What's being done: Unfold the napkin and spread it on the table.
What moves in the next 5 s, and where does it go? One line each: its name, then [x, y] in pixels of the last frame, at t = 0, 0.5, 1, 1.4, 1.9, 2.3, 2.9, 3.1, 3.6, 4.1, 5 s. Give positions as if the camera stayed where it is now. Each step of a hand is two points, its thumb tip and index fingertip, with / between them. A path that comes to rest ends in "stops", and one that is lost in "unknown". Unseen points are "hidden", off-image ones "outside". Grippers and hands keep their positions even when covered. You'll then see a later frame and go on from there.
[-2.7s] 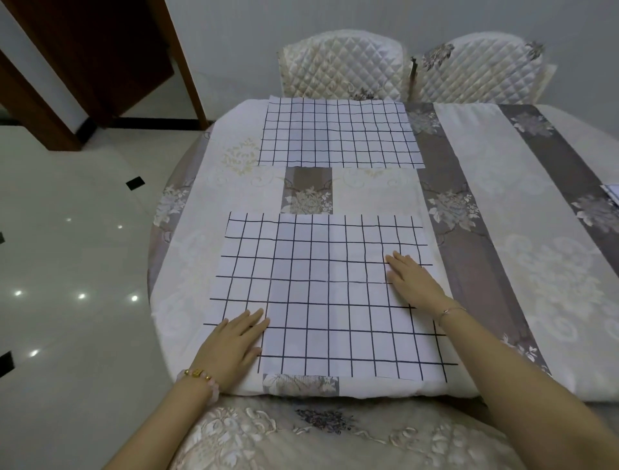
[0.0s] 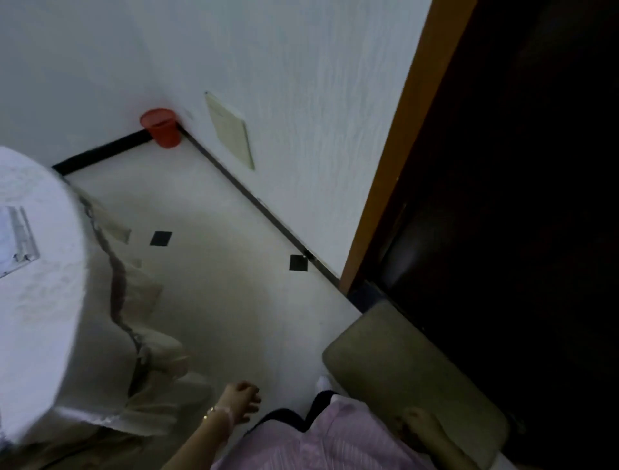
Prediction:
white napkin with black grid pattern: [12, 238] [12, 238] [12, 238] [12, 238] [12, 238] outside outside outside outside outside [3, 144]
right hand: [397, 418]/[396, 428] [296, 230]/[290, 233] [291, 212]/[291, 217] [144, 170]/[146, 172] outside outside outside outside outside outside outside

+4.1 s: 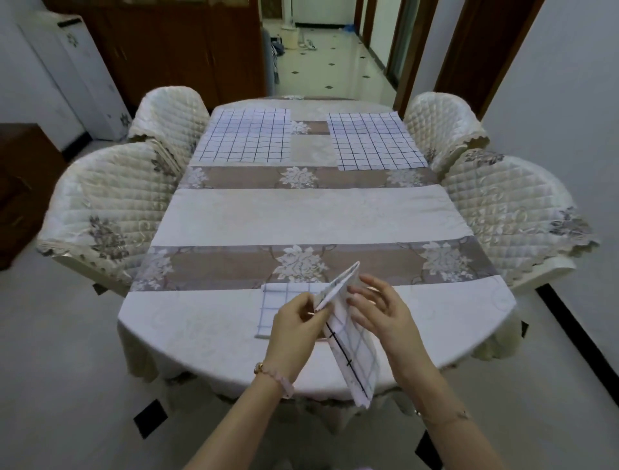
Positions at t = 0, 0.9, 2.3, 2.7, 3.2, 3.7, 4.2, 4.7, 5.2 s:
white napkin with black grid pattern: [348, 334] [345, 351] [318, 338] [311, 327] [294, 346] [309, 348] [308, 346] [307, 350] [319, 321]
left hand: [330, 304]/[326, 317] [303, 299]/[317, 313] [314, 311]/[309, 318] [281, 304]/[281, 303] [229, 286]/[229, 292] [296, 387]/[297, 373] [301, 373]/[297, 353] [371, 366]/[369, 364] [234, 275]/[236, 283]
right hand: [353, 294]/[356, 276] [343, 306]/[339, 320] [308, 342]/[316, 326] [362, 309]/[360, 314] [373, 270]/[368, 280] [388, 286]/[380, 299] [390, 391]/[384, 388] [384, 355]/[381, 367] [416, 309]/[410, 308]

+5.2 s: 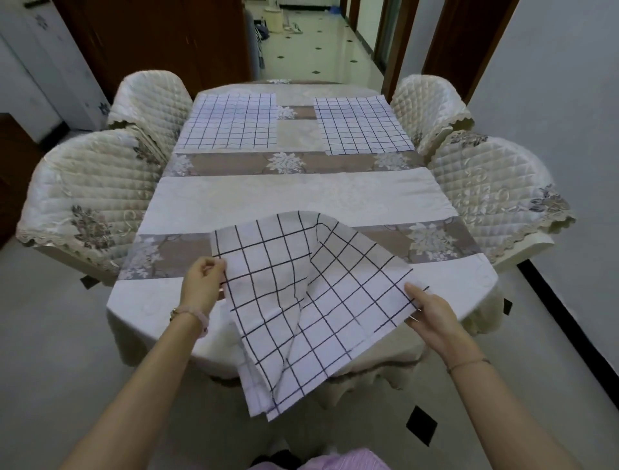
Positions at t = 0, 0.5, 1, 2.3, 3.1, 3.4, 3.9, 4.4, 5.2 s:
white napkin with black grid pattern: [309, 300] [288, 325] [274, 322] [205, 377] outside outside outside outside [142, 123]
left hand: [223, 258]/[226, 266] [181, 252]/[185, 257] [171, 277]/[171, 285] outside outside outside outside outside [171, 61]/[185, 55]
right hand: [403, 287]/[397, 286] [380, 245]/[385, 256] [381, 287]/[383, 286] [286, 277]/[282, 278] [23, 325]/[19, 339] outside outside [42, 84]/[38, 87] [155, 140]/[171, 131]

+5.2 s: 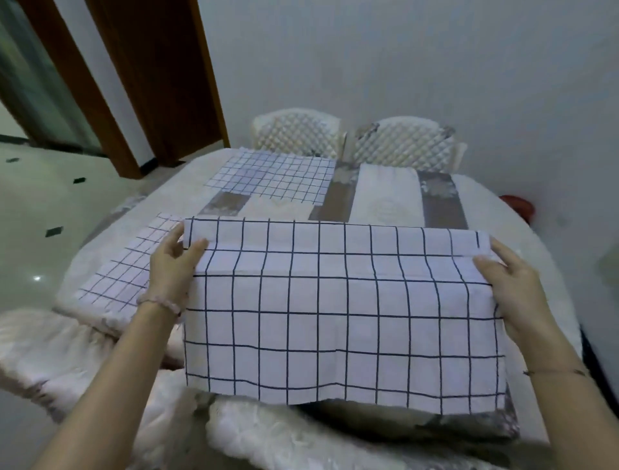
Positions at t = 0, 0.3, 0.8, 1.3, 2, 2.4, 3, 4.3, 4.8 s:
white napkin with black grid pattern: [343, 310] [365, 325] [355, 339] [361, 335] [374, 339] [383, 321] stops
left hand: [206, 237]/[187, 220] [273, 257]/[258, 247] [282, 270]/[273, 261] [273, 291]/[269, 276] [287, 297]/[282, 282] [320, 312]/[327, 309] [325, 345]/[325, 335] unknown
right hand: [475, 257]/[479, 232] [467, 292]/[475, 278] [450, 308]/[452, 313] [463, 333]/[469, 328] [483, 341]/[491, 337] [434, 316]/[435, 305] [433, 309]/[434, 298] unknown

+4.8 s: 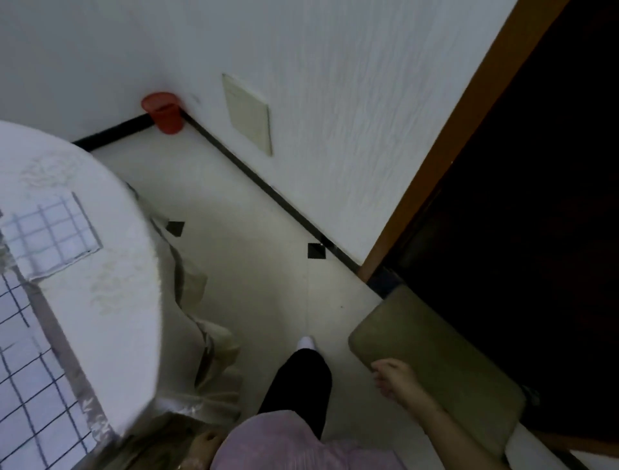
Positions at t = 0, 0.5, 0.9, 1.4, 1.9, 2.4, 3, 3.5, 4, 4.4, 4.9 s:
white napkin with black grid pattern: [50, 235] [50, 235] [50, 235] [50, 235] [50, 235] [62, 235] [6, 189] outside outside [8, 180] [18, 179]

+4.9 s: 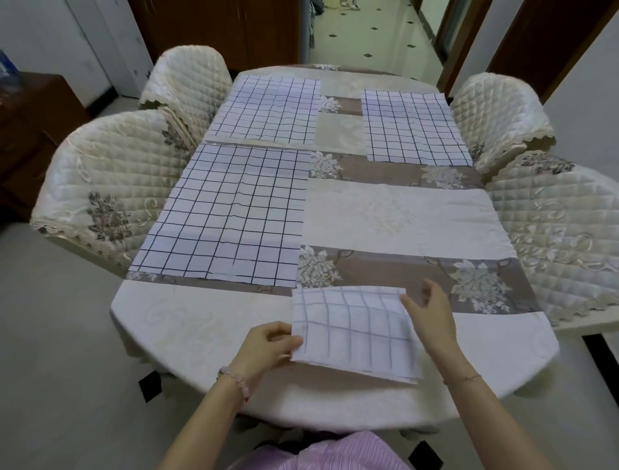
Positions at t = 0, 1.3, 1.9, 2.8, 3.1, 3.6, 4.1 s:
white napkin with black grid pattern: [354, 329] [319, 290] [316, 348] [311, 336] [308, 337] [341, 342] [334, 361]
left hand: [302, 341]/[302, 339] [217, 242]/[218, 245] [239, 295]/[239, 285] [334, 358]/[329, 333] [386, 355]/[377, 348] [276, 256]/[273, 256] [251, 257]/[248, 261]
right hand: [403, 294]/[417, 280] [422, 241]/[417, 245] [392, 285]/[387, 288] [397, 364]/[401, 377] [390, 354]/[383, 353] [453, 340]/[446, 339] [456, 298]/[451, 305]

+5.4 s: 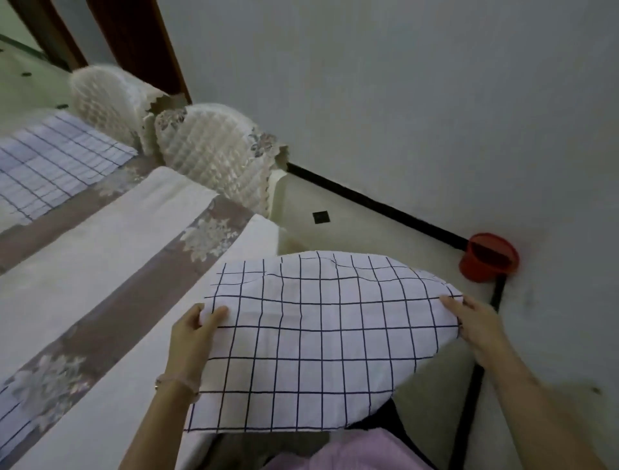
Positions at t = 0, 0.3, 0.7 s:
white napkin with black grid pattern: [319, 339] [413, 300] [420, 235]
left hand: [226, 307]/[218, 306] [342, 269]/[338, 275] [348, 199]/[344, 206]
right hand: [441, 296]/[439, 291] [506, 280]/[500, 283] [497, 203]/[491, 202]

